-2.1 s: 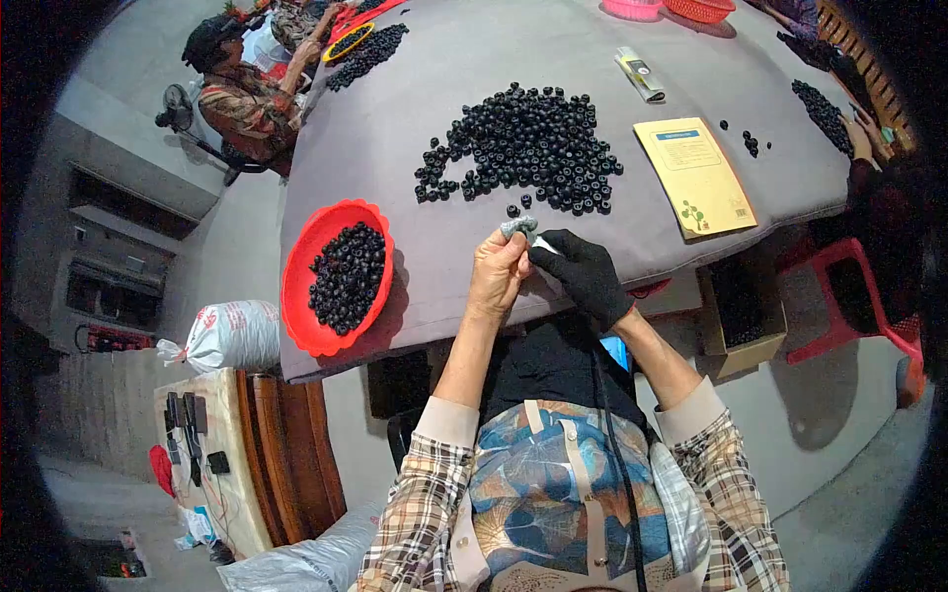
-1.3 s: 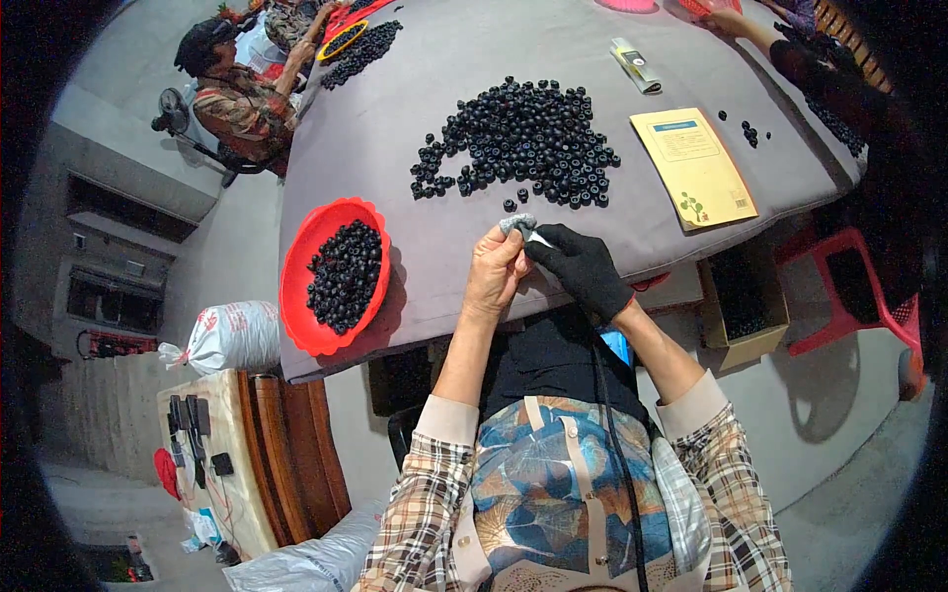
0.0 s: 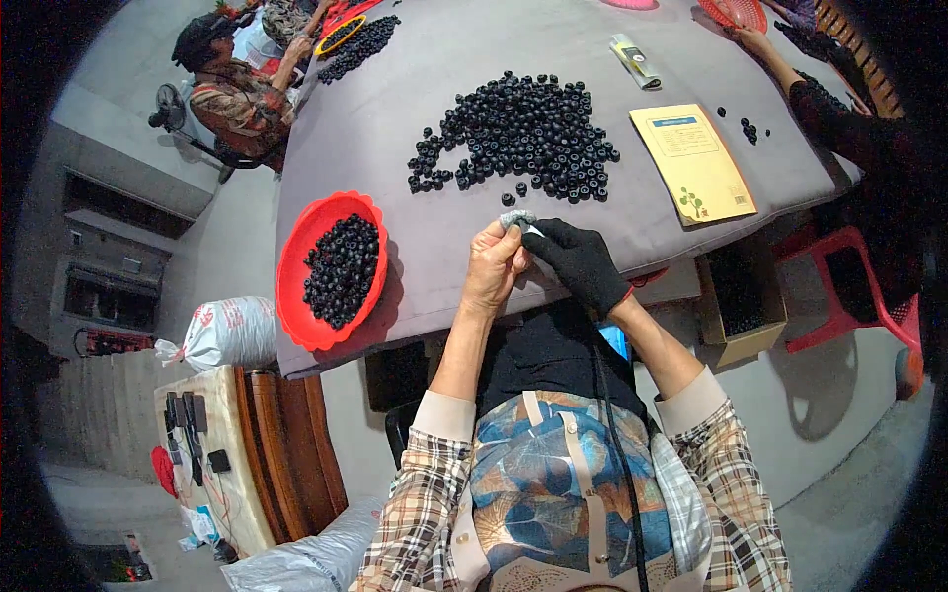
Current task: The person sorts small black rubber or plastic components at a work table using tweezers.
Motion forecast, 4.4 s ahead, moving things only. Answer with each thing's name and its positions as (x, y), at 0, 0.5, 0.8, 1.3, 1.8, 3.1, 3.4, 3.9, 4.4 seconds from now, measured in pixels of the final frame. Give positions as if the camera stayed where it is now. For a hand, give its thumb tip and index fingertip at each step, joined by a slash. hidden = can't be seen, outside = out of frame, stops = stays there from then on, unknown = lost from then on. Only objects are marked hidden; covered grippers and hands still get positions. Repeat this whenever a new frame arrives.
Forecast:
small black ring: (520, 223) (519, 223) (519, 223) (519, 223) (519, 223) (352, 266) hidden hidden hidden
left hand: (517, 224)/(528, 219) (517, 224)/(528, 221) (519, 225)/(530, 223) (515, 224)/(527, 218) (514, 224)/(524, 218) (364, 260)/(360, 248) (355, 274)/(348, 262) (484, 216)/(478, 193) (511, 189)/(499, 173)

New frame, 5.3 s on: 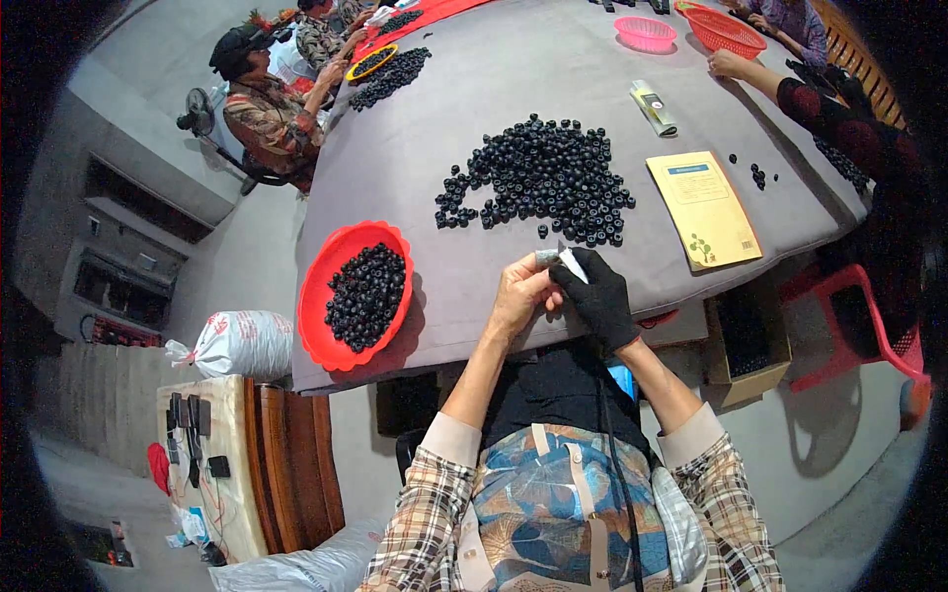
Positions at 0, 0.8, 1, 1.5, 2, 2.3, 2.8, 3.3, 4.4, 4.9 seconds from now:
small white-handled pointed tool: (572, 263) (570, 260) (564, 259) (555, 276) stops
small black ring: (554, 263) (550, 264) (546, 266) (538, 267) (537, 269) (534, 268) (538, 268) hidden (540, 270) (535, 270)
left hand: (552, 268)/(562, 264) (547, 268)/(552, 263) (543, 268)/(547, 263) (537, 268)/(543, 260) stops
right hand: (561, 271)/(566, 258) (563, 280)/(563, 255) (561, 279)/(560, 261) (556, 289)/(551, 275) (554, 293)/(548, 278) (554, 294)/(547, 280) (556, 297)/(546, 281) (556, 295)/(543, 280) (553, 289)/(546, 276) (554, 297)/(543, 284)

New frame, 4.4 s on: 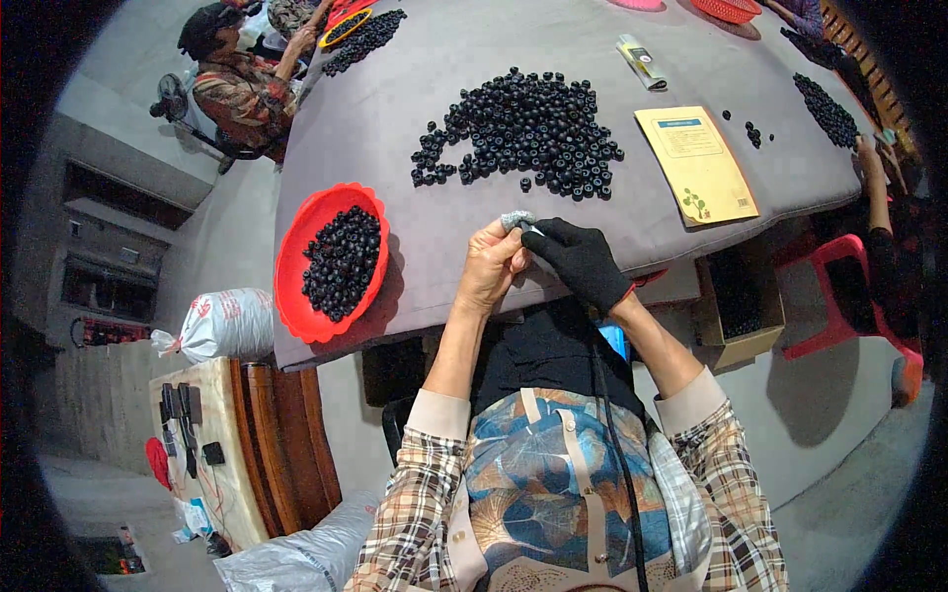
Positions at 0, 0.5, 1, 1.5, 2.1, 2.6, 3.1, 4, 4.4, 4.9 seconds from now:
small black ring: (521, 225) (516, 226) (516, 227) (522, 229) (411, 237) hidden hidden hidden hidden hidden
small black ring: hidden hidden hidden hidden hidden hidden (470, 167) (524, 214) stops
left hand: (520, 230)/(527, 222) (513, 227)/(523, 218) (512, 228)/(523, 219) (514, 229)/(525, 222) (418, 239)/(416, 228) (428, 218)/(421, 195) (488, 184)/(482, 167) (521, 211)/(529, 203) (526, 217)/(531, 209) (521, 216)/(530, 217)

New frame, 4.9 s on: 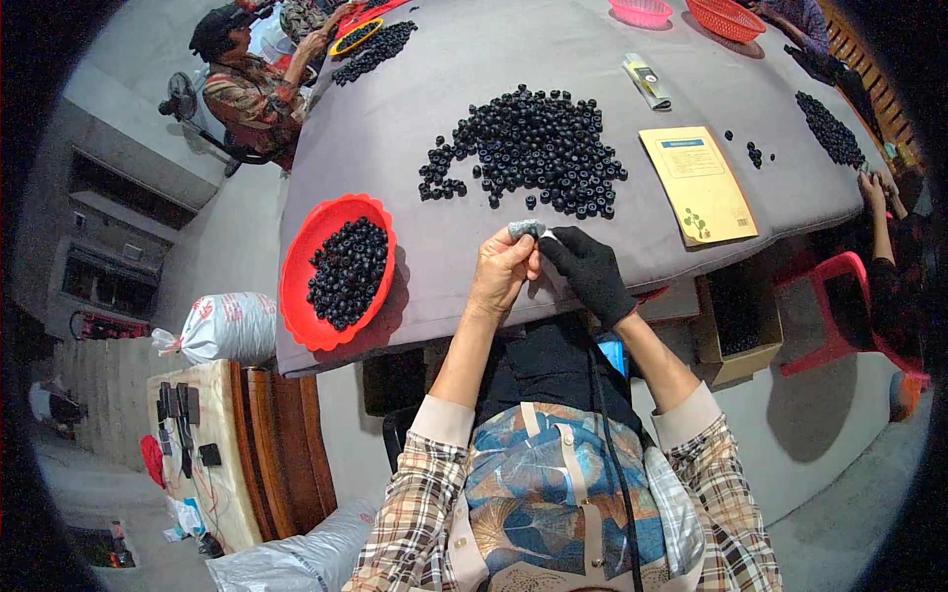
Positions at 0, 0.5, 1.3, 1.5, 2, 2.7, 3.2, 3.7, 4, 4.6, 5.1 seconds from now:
right hand: (552, 256)/(546, 237) (545, 266)/(536, 250) (546, 270)/(533, 251) (548, 270)/(533, 251) (545, 270)/(531, 250) (546, 266)/(531, 249) (543, 261)/(532, 246) (545, 271)/(530, 253) (546, 269)/(530, 251) (546, 264)/(531, 247) (555, 265)/(540, 237)

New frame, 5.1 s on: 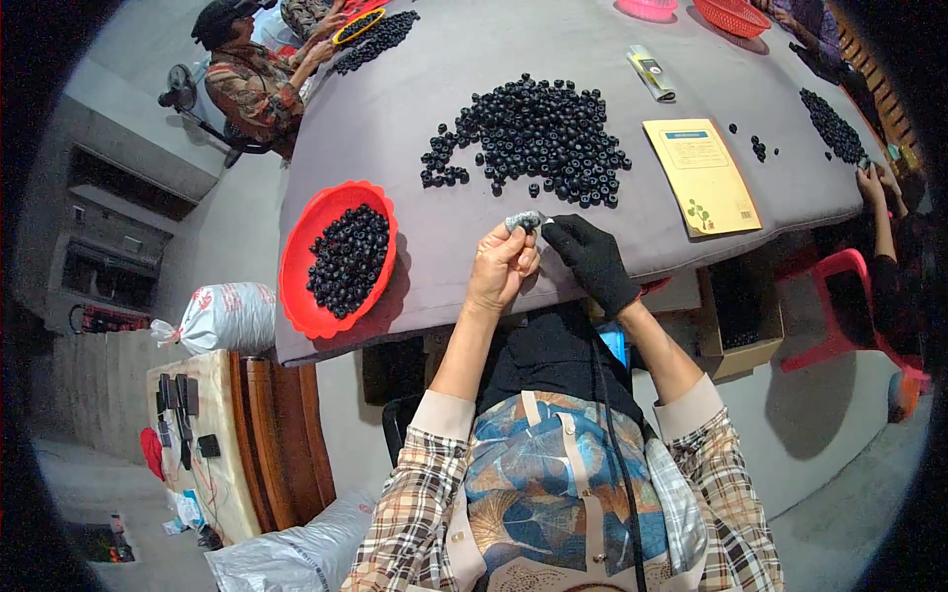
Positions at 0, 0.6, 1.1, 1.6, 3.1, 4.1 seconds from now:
small black ring: (527, 226) (533, 228) (435, 231) hidden hidden hidden
left hand: (519, 226)/(530, 225) (533, 224)/(540, 226) (440, 227)/(445, 227) (420, 222)/(416, 205) (472, 228)/(469, 217) (470, 225)/(473, 191)

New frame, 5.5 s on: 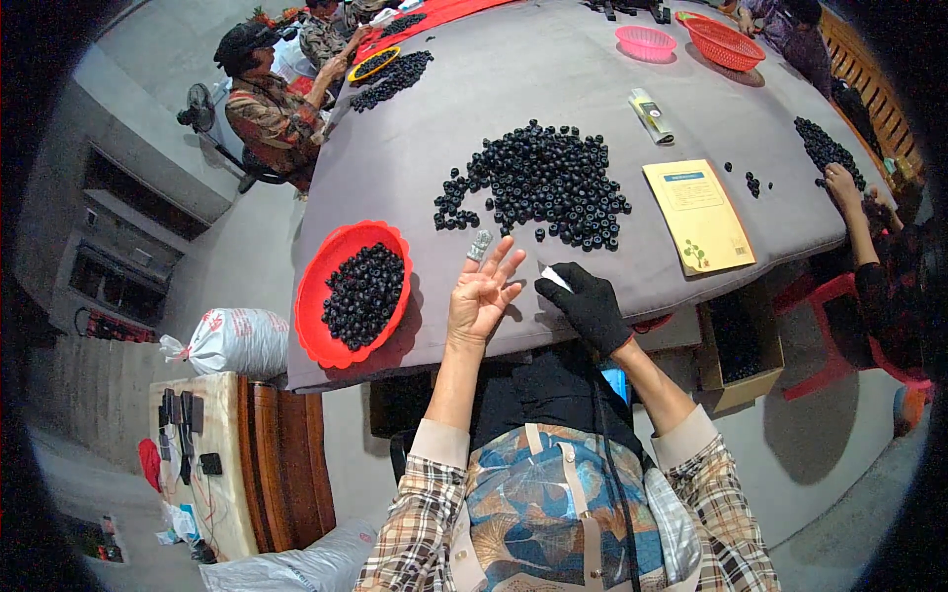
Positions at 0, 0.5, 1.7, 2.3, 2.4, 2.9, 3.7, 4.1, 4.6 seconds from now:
left hand: (487, 269)/(491, 239) (493, 277)/(493, 236) (491, 285)/(491, 240) (496, 283)/(492, 238) (495, 286)/(491, 242) (495, 287)/(493, 255) (497, 277)/(500, 247) (484, 266)/(504, 257) (459, 260)/(478, 288)

